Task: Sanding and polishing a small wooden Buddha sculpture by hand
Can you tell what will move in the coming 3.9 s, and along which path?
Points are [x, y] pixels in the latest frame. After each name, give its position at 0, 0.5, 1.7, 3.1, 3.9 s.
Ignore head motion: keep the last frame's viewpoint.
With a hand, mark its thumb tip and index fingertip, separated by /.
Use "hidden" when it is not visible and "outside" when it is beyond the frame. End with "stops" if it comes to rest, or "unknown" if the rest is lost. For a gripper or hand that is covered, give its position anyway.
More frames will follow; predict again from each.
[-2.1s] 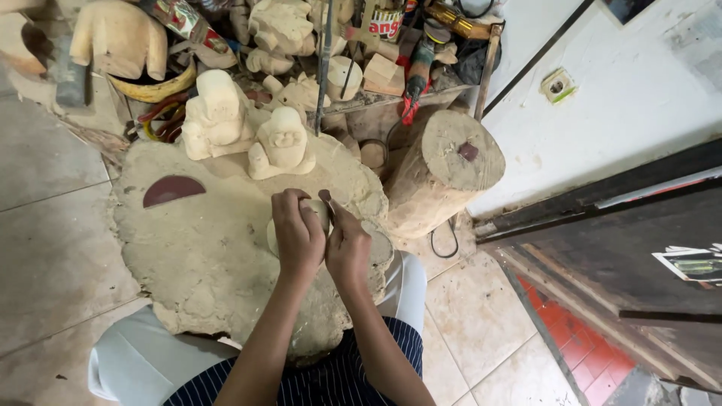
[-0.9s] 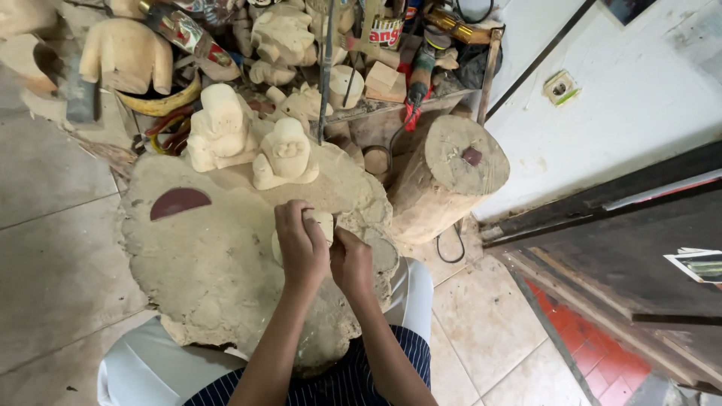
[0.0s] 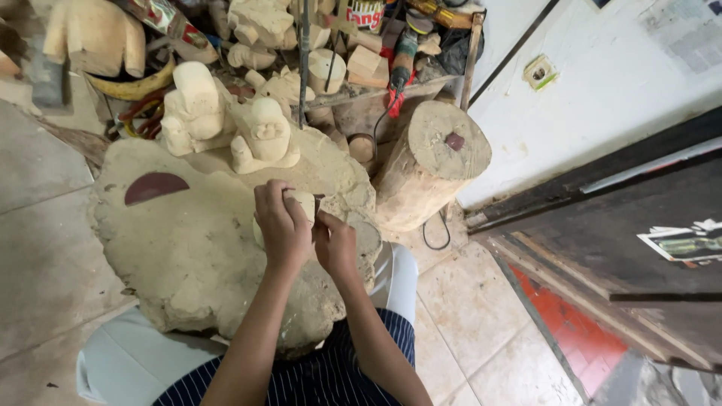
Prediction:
maroon sandpaper piece with white backing: [319, 204] [314, 196] [309, 194] [308, 184] [313, 188]
right hand: [323, 224]/[310, 222] [318, 211]/[307, 201] [319, 207]/[306, 197] [312, 189]/[309, 200] [315, 193]/[311, 210]

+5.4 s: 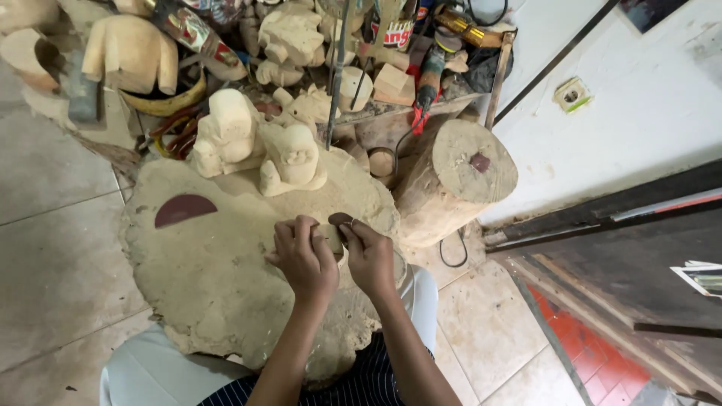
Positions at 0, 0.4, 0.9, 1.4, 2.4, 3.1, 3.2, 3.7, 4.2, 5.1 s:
small wooden Buddha sculpture: [324, 241] [325, 244] [327, 241] [325, 241] [324, 238] [325, 244] [327, 245] [324, 246] [280, 257] [251, 266]
maroon sandpaper piece with white backing: [340, 221] [342, 226] [343, 224] [341, 223] [340, 221] [341, 233] [342, 232] [343, 233] [310, 267] [300, 265]
left hand: [318, 234]/[319, 230] [322, 235]/[321, 232] [322, 232]/[322, 229] [319, 230]/[319, 229] [319, 228]/[319, 226] [318, 231]/[319, 230] [319, 231]/[319, 230] [318, 235]/[322, 231] [256, 213]/[281, 223] [209, 212]/[243, 218]
right hand: [347, 227]/[340, 238] [348, 229]/[339, 229] [350, 230]/[339, 226] [351, 236]/[340, 226] [354, 234]/[339, 221] [350, 245]/[336, 234] [346, 247]/[336, 233] [343, 240]/[334, 236] [311, 273]/[309, 265] [307, 264]/[304, 254]

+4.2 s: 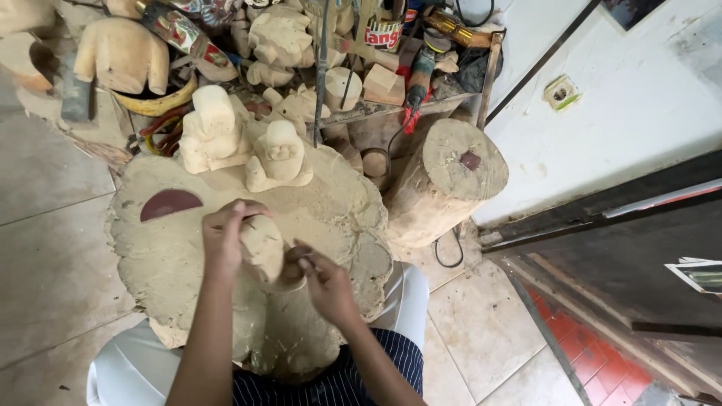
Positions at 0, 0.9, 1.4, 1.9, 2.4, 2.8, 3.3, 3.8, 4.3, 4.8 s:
small wooden Buddha sculpture: [266, 248] [236, 257] [279, 247] [300, 247] [307, 245] [311, 246] [312, 248] [275, 235] [273, 223] [294, 229]
maroon sandpaper piece with white backing: [296, 258] [285, 256] [292, 213] [317, 224] [325, 229] [321, 232] [334, 236] [332, 253] [336, 239] [317, 212]
left hand: [241, 206]/[267, 215] [193, 204]/[228, 210] [246, 203]/[274, 207] [275, 212]/[299, 218] [282, 207]/[300, 210] [286, 209]/[301, 212] [291, 212]/[304, 213] [261, 196]/[250, 185] [239, 210]/[229, 226] [309, 247]/[278, 228]
right hand: [297, 263]/[295, 256] [293, 255]/[290, 246] [306, 220]/[298, 206] [327, 239]/[319, 221] [334, 244]/[331, 228] [336, 245]/[325, 230] [345, 244]/[336, 230] [345, 251]/[347, 240] [345, 238]/[347, 226] [324, 223]/[319, 204]

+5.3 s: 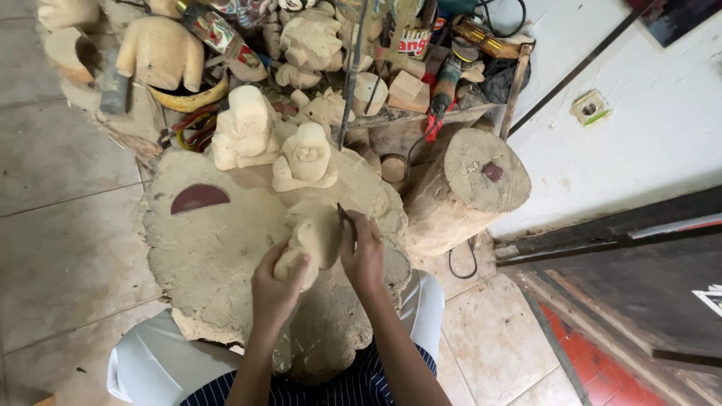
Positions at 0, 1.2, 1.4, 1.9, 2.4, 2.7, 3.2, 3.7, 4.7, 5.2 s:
maroon sandpaper piece with white backing: [343, 219] [317, 231] [318, 231] [317, 249] [341, 226] [328, 235] [325, 229] [328, 221] [324, 225] [314, 244]
left hand: [313, 258]/[293, 243] [307, 270]/[289, 245] [309, 269]/[294, 251] [312, 272]/[294, 249] [320, 277]/[299, 250] [319, 282]/[299, 251] [316, 274]/[297, 252] [320, 278]/[299, 249] [326, 277]/[306, 243] [305, 267]/[286, 245]
right hand: [347, 224]/[346, 213] [323, 238]/[319, 227] [329, 237]/[317, 230] [330, 258]/[319, 245] [360, 240]/[350, 223] [336, 256]/[331, 234] [332, 239]/[327, 226] [335, 228]/[332, 219] [330, 228]/[330, 224] [323, 250]/[319, 244]

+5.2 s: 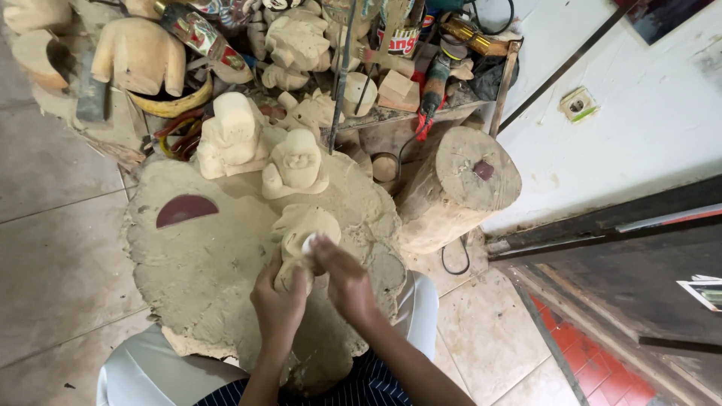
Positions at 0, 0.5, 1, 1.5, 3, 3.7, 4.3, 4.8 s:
maroon sandpaper piece with white backing: [310, 245] [298, 259] [310, 251] [310, 241] [308, 243] [308, 221] [312, 214] [313, 208]
left hand: [302, 269]/[281, 247] [281, 266]/[276, 254] [282, 263]/[276, 253] [283, 259]/[269, 251] [288, 269]/[282, 252] stops
right hand: [319, 251]/[315, 245] [322, 267]/[300, 255] [323, 258]/[313, 245] [329, 250]/[310, 237] [326, 254]/[312, 241] [320, 231]/[312, 218] [323, 233]/[315, 215] [322, 232]/[314, 210]

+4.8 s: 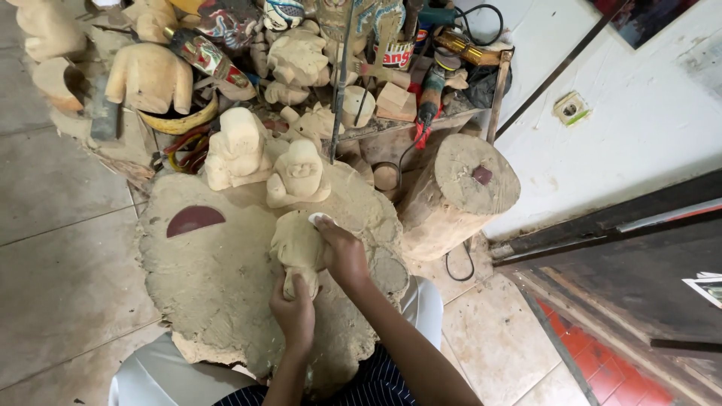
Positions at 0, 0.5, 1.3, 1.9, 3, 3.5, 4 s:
maroon sandpaper piece with white backing: [317, 220] [317, 223] [314, 243] [317, 218] [313, 244] [320, 216] [319, 237]
left hand: [298, 277]/[290, 265] [300, 278]/[292, 270] [298, 278]/[289, 265] [304, 272]/[272, 251] [325, 282]/[282, 240] stops
right hand: [326, 243]/[318, 221] [323, 236]/[318, 223] [329, 253]/[316, 243] [327, 231]/[316, 216] [324, 257]/[311, 244] [326, 234]/[313, 224] [335, 248]/[319, 240]

